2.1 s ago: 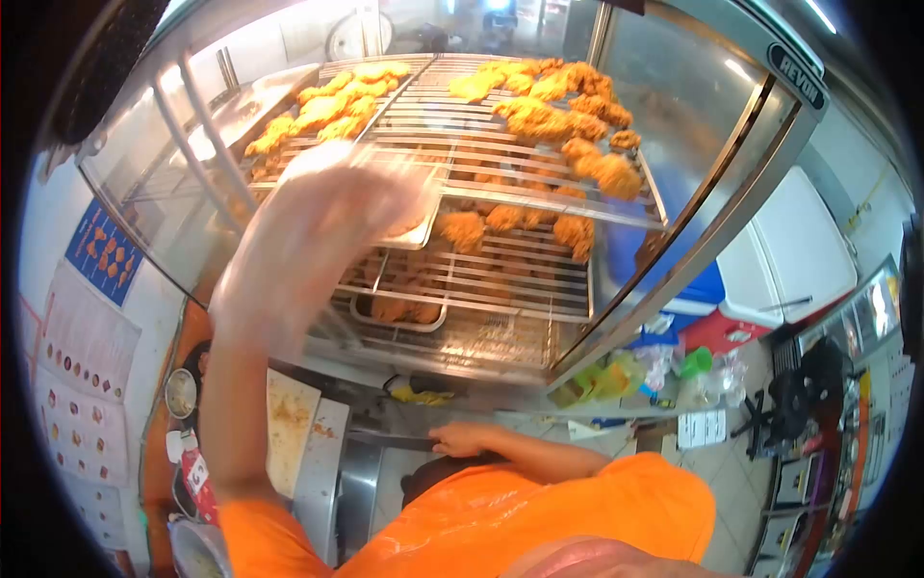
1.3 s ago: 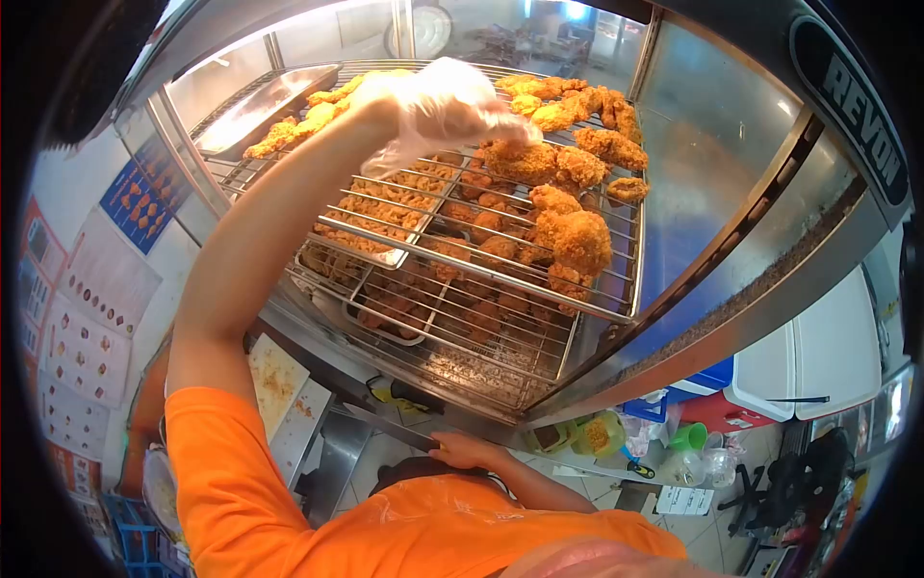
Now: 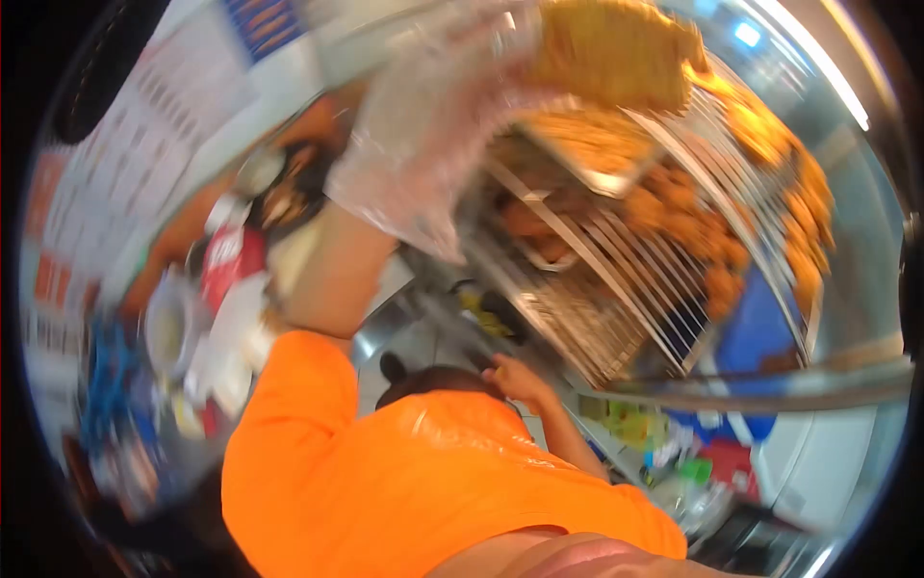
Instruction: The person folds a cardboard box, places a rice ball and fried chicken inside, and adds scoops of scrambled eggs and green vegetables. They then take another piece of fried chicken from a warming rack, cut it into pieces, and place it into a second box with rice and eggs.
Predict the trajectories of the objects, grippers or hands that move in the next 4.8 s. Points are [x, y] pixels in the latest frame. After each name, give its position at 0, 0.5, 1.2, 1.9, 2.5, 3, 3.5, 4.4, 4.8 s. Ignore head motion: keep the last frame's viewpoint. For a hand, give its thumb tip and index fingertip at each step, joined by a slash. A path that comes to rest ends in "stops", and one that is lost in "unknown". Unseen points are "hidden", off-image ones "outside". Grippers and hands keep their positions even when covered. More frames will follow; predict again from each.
yellow-handled knife: [465, 344] [378, 257] [324, 263] [332, 274] [321, 277] [356, 245] [309, 247] [326, 252] [326, 252]
fried chicken piece: [614, 55] [306, 274] [302, 275] [300, 272] [301, 267] [306, 261] [223, 344] [199, 364] [191, 370]
left hand: [513, 22]/[522, 17] [304, 280]/[293, 277] [307, 284]/[304, 287] [309, 287]/[306, 288] [308, 295]/[308, 292] [328, 257]/[313, 256] [250, 349]/[238, 339] [244, 376]/[246, 369] [234, 381]/[237, 376]
right hand: [484, 371]/[489, 360] [365, 269]/[379, 267] [323, 264]/[330, 260] [329, 285]/[336, 280] [317, 288]/[325, 284] [357, 258]/[357, 244] [277, 267]/[278, 263] [256, 308]/[262, 306] [279, 315]/[290, 304]

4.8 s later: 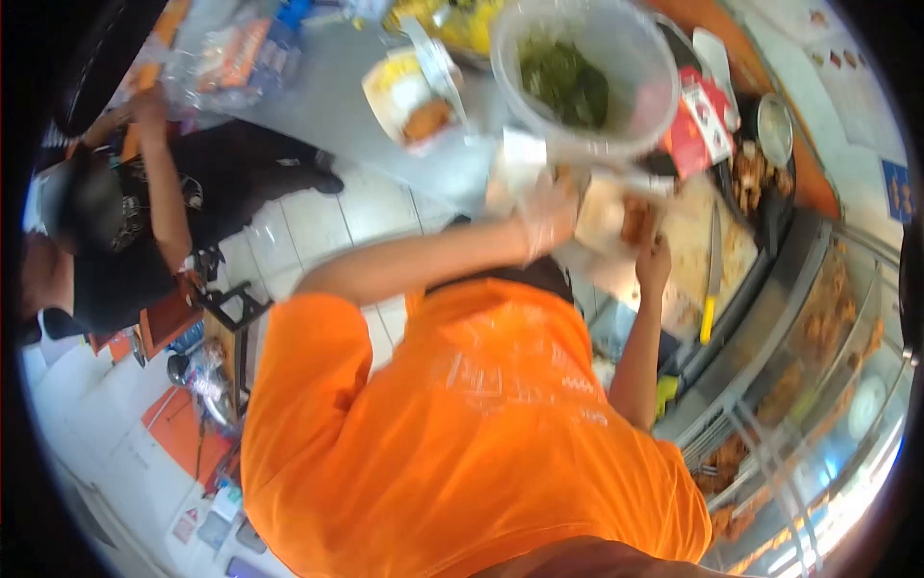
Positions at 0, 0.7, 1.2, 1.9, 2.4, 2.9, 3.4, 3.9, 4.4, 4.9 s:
small black scoop: hidden outside outside outside outside outside outside [494, 12] [495, 38] outside
portion of scrambled egg: hidden hidden hidden hidden hidden hidden hidden hidden [475, 31] outside
small brown food topping: hidden hidden hidden [489, 182] [578, 164] hidden hidden hidden hidden hidden

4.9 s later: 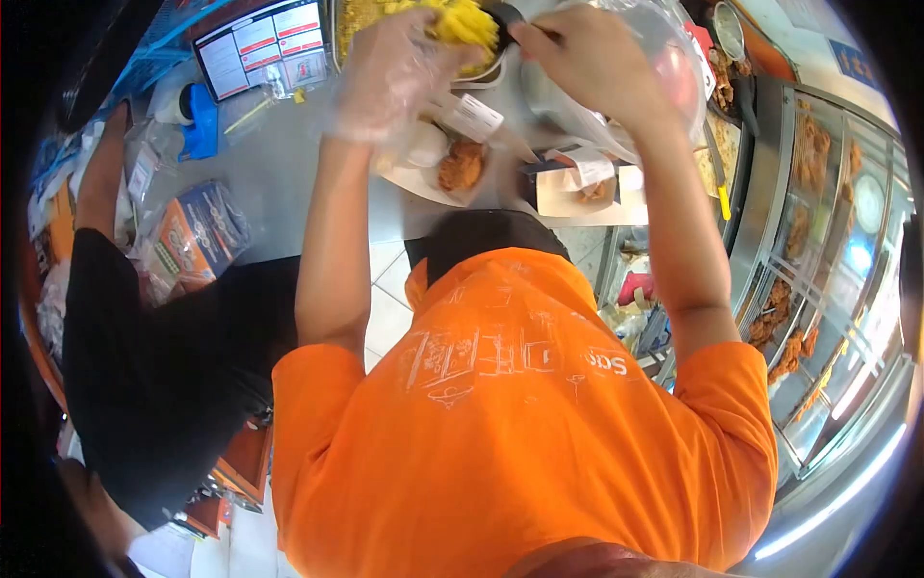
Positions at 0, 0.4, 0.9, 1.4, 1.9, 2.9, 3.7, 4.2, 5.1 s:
plain cardboard meal box: [632, 188] [632, 188] [632, 188] [632, 188] [632, 188] [632, 188] [632, 188] [652, 181] [634, 175]
cardboard meal box with label: [576, 188] [576, 188] [576, 188] [576, 188] [576, 188] [576, 188] [576, 188] [576, 188] [537, 176]
small red-sided meal box with label: [437, 156] [437, 156] [437, 156] [437, 156] [437, 156] [437, 156] [437, 156] [367, 168] [336, 171]
small black scoop: [495, 25] [585, 216] [629, 190] [468, 16] outside [634, 161] [410, 2] stops
portion of scrambled egg: [462, 23] [583, 228] [547, 188] stops
portion of scrambled egg: hidden hidden hidden hidden outside [638, 189] [577, 194] [532, 200] [532, 200]
left hand: [485, 56]/[454, 29] [579, 229]/[571, 225] [505, 188]/[509, 171] [430, 20]/[422, 4] [438, 5]/outside [645, 208]/[647, 185] [362, 150]/[351, 149] [435, 198]/[410, 195] [489, 196]/[475, 181]
right hand: [518, 31]/[537, 47] [609, 214]/[618, 219] [663, 206]/[664, 216] [453, 33]/[457, 33] [461, 14]/[465, 30] [660, 204]/[659, 208] [633, 129]/[622, 103] [643, 216]/[654, 192] [657, 174]/[656, 166]

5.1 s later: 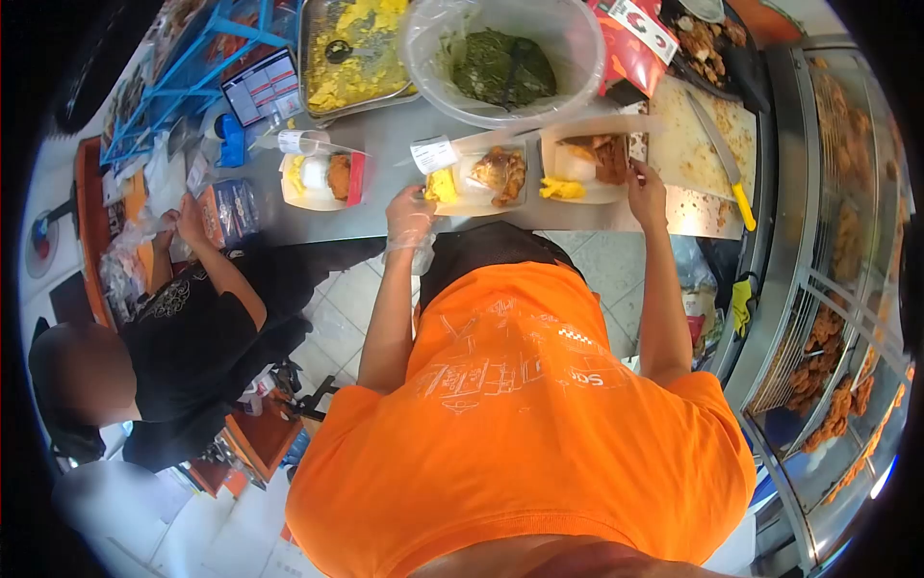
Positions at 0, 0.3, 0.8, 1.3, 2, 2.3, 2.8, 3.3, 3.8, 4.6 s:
plain cardboard meal box: [585, 165] [477, 178] stops
cardboard meal box with label: [475, 176] [409, 188] [385, 186] stops
clear plastic tub of green vegetables: [502, 58] [502, 58] [502, 58] [501, 54] [510, 63] [503, 65] [517, 68] [533, 58] [540, 56] [540, 56]
long black spoon: [511, 75] [511, 75] [520, 82] [534, 64] [509, 61] [498, 61] [497, 64] [547, 13] [524, 178] [465, 155]
left hand: [430, 198]/[424, 186] [371, 214]/[366, 202] [347, 137]/[351, 116] [420, 56]/[410, 45] [429, 64]/[424, 56] [423, 70]/[419, 62] [441, 68]/[434, 61] [454, 49]/[447, 60] [454, 186]/[445, 174] [442, 195]/[440, 191]
right hand: [627, 166]/[630, 159] [577, 181]/[575, 180] [511, 67]/[523, 75] [547, 82]/[552, 75] [530, 60]/[537, 65] [503, 58]/[507, 62] [500, 53]/[497, 63] [566, 34]/[555, 40] [551, 191]/[544, 200] [475, 154]/[481, 154]

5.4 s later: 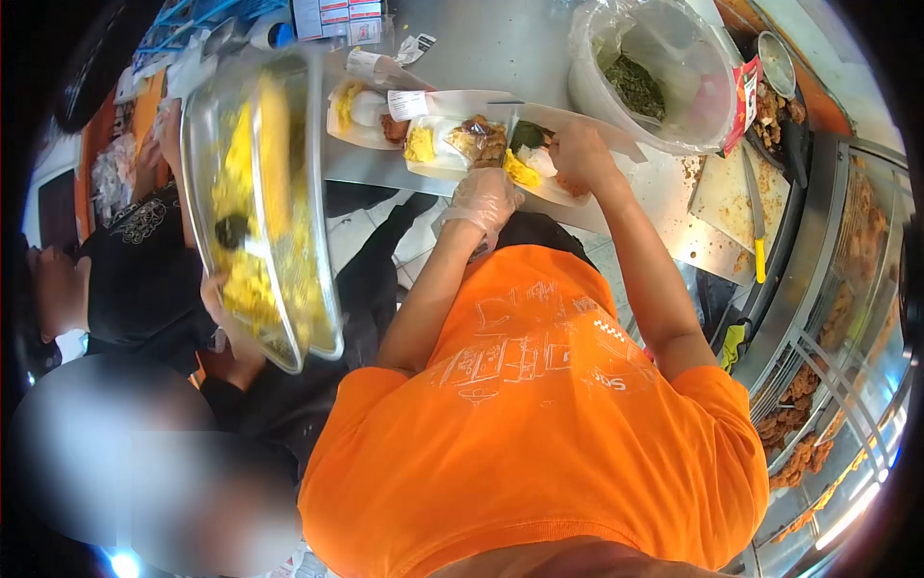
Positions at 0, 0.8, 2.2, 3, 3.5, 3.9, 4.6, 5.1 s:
cardboard meal box with label: [455, 139] [449, 146] [504, 122] [446, 145] [438, 141] stops
small red-sided meal box with label: [368, 111] [368, 111] [368, 111] [368, 111] [368, 111] [347, 98] hidden hidden
long black spoon: [543, 140] [436, 127] [643, 98] [440, 129] [633, 91] hidden hidden hidden
left hand: [516, 194]/[503, 191] [404, 137]/[402, 134] [510, 125]/[503, 119] [410, 158]/[397, 158] [343, 115]/[331, 115] [327, 91]/[319, 91] outside unknown
right hand: [554, 142]/[563, 148] [455, 129]/[463, 131] [650, 102]/[649, 102] [456, 140]/[466, 145] [651, 117]/[656, 108] [625, 190]/[629, 198] [731, 268]/[726, 255] unknown

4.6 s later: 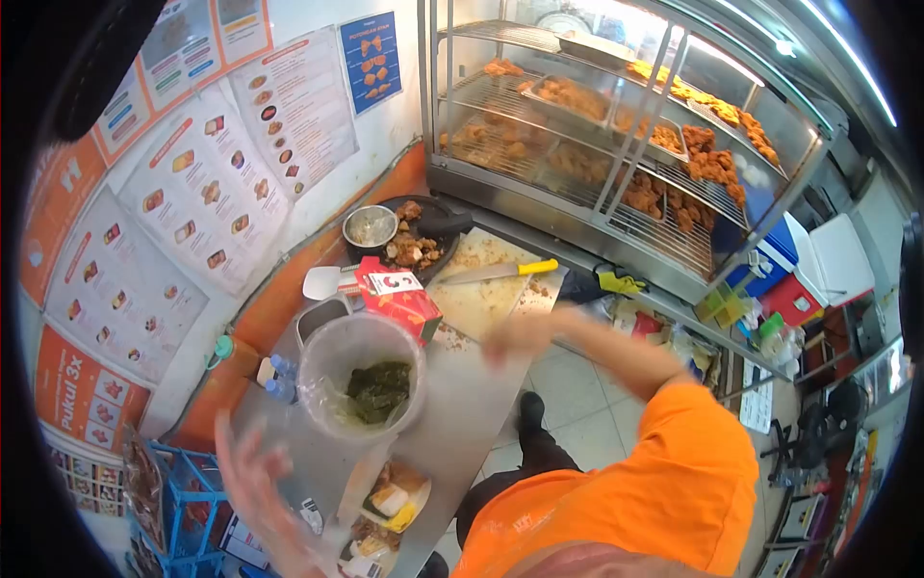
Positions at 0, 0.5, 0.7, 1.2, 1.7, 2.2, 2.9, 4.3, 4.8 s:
printed paper receipt: hidden hidden outside [664, 35] [734, 72] [774, 102] [786, 86] hidden hidden
left hand: [249, 462]/[225, 418] outside outside [659, 51]/[632, 20] [719, 94]/[701, 56] [757, 124]/[744, 85] [730, 118]/[706, 83] [571, 293]/[546, 272] [724, 306]/[709, 284]
right hand: [504, 357]/[495, 358] outside outside [678, 19]/[669, 1] [751, 63]/[744, 46] [789, 95]/[784, 77] [773, 113]/[777, 110] [522, 309]/[504, 312] [672, 373]/[661, 359]

